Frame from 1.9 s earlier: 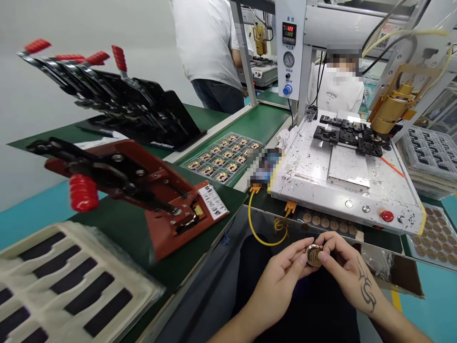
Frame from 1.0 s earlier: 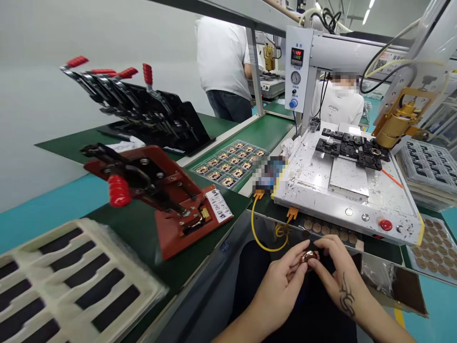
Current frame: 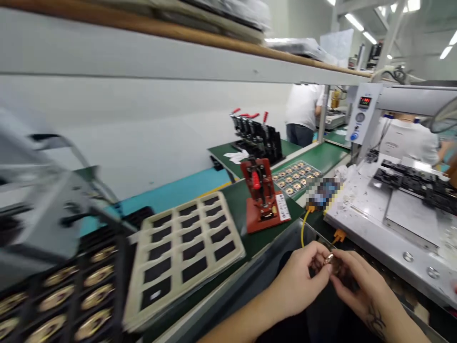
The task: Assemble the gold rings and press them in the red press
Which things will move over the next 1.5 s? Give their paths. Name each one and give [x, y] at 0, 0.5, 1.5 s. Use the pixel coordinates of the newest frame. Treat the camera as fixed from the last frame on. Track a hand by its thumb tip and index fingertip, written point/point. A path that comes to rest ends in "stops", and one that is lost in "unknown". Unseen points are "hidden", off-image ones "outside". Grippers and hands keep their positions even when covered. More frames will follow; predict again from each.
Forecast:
gold ring with brown disc: [329, 259] [321, 241] [281, 206]
red press lever handle: [256, 180] [257, 181] [254, 145]
left hand: [331, 267]/[333, 264] [279, 177]/[258, 194] unknown
right hand: [335, 275]/[329, 256] [316, 247]/[317, 230] [281, 213]/[279, 208]

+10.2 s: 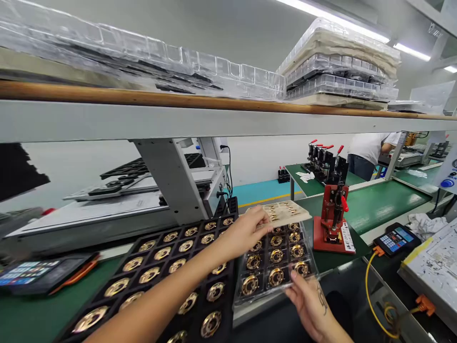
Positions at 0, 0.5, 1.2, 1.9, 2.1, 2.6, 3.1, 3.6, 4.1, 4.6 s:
gold ring: hidden [309, 252] [309, 252] [309, 252] [307, 247] [339, 242] outside hidden hidden outside
beige tray divider sheet: [281, 213] [283, 240] [300, 232] [382, 228] stops
clear plastic tray of gold rings: [275, 255] [287, 237] stops
left hand: [272, 226]/[266, 228] [275, 286]/[275, 292] [275, 266]/[271, 271] [284, 257]/[278, 262] [304, 244]/[293, 252] [321, 237]/[320, 239] outside outside outside outside
right hand: [294, 269]/[289, 266] [293, 320]/[293, 307] [337, 333]/[332, 328] [350, 334]/[343, 332] [355, 330]/[349, 327] [407, 314]/[390, 322] outside outside unknown

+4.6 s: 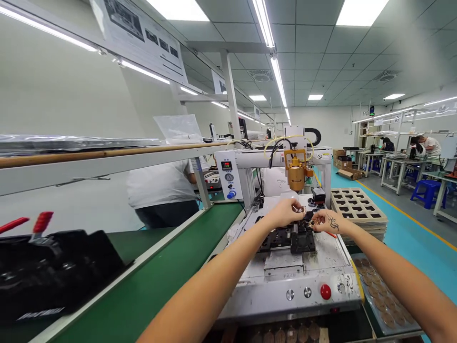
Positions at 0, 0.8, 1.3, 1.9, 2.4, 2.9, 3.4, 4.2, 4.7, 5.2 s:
gold ring: [312, 223] [306, 229] [278, 231] stops
gold ring: [300, 210] [264, 274] outside outside outside outside outside outside outside outside
left hand: [307, 215]/[303, 213] [261, 290]/[263, 267] outside outside outside outside outside outside outside outside
right hand: [311, 225]/[313, 224] [316, 225]/[315, 227] [335, 311]/[337, 310] outside outside outside outside outside outside outside

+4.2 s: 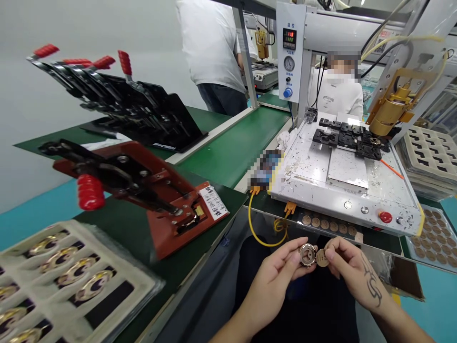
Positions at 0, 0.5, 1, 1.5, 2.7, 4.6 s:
gold ring: [307, 254] [310, 258] [312, 258] [308, 255] [301, 255] [203, 207]
small brown disc: [322, 257] [311, 259] [312, 260] hidden hidden hidden
left hand: [303, 252]/[310, 238] [306, 257]/[313, 242] [309, 258]/[316, 242] [308, 263]/[309, 235] [302, 260]/[302, 264] [181, 233]/[181, 226]
right hand: [326, 249]/[329, 262] [316, 253]/[319, 264] [317, 252]/[320, 264] [312, 260]/[305, 253] [302, 255]/[305, 261] [203, 214]/[196, 208]

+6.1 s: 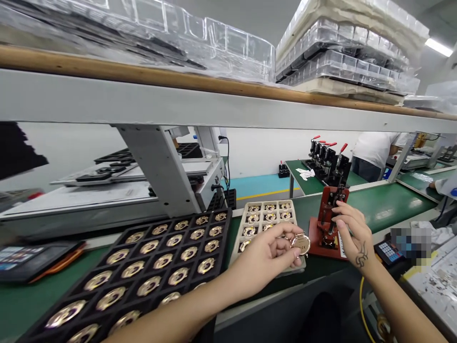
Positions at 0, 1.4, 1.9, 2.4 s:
gold ring with brown disc: [301, 244] [391, 281] [395, 293] [393, 295]
red press lever handle: [341, 208] [358, 210] stops
left hand: [307, 253]/[302, 237] [402, 286]/[379, 289] [406, 299]/[382, 305] [393, 301]/[380, 313]
right hand: [341, 222]/[332, 221] [399, 285]/[389, 286] [408, 289]/[393, 294] [408, 293]/[392, 297]

